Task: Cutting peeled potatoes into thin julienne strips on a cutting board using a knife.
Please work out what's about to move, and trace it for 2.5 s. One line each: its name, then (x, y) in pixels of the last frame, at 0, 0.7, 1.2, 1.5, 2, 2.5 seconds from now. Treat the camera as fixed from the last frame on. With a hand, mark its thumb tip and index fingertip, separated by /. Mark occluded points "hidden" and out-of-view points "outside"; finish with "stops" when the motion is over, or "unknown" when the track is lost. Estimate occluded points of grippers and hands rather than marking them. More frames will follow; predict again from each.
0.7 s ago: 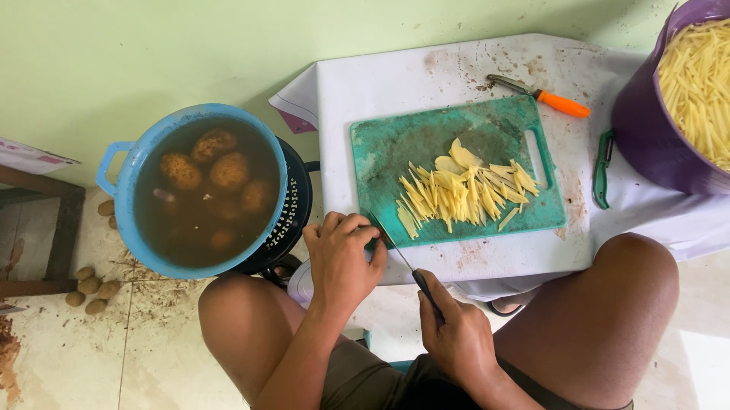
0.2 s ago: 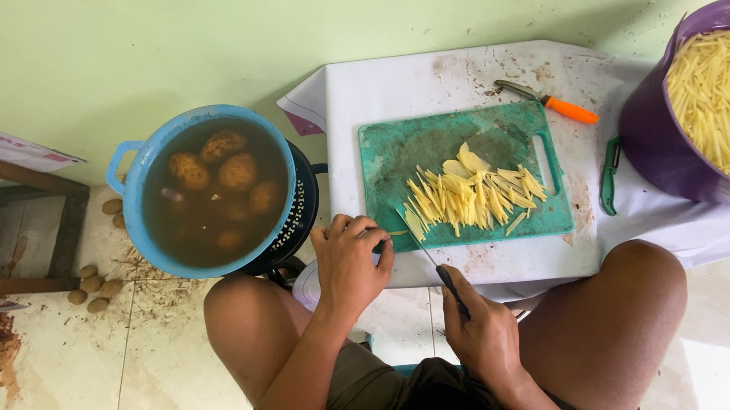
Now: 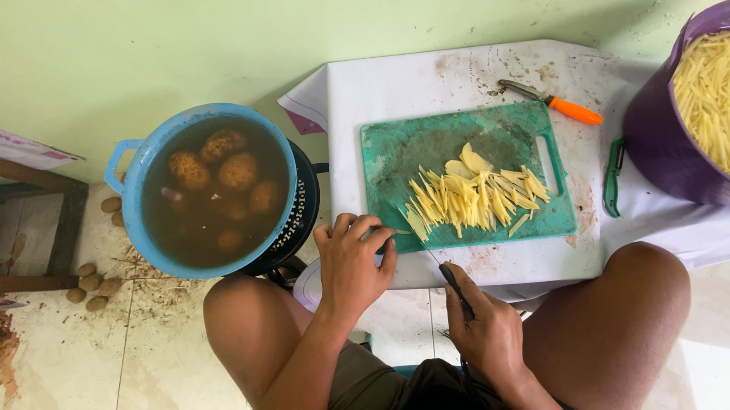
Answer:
black-handled kitchen knife: (437, 262) (455, 262) (549, 229) (558, 229) (551, 227) (551, 227)
left hand: (388, 242)/(391, 233) (386, 228)/(392, 224) (461, 168)/(451, 157) (473, 167)/(470, 152) (471, 174)/(460, 162) (463, 159)/(466, 147)
right hand: (454, 293)/(453, 265) (467, 295)/(466, 268) (546, 276)/(555, 249) (554, 274)/(560, 248) (550, 272)/(556, 247) (549, 270)/(554, 246)

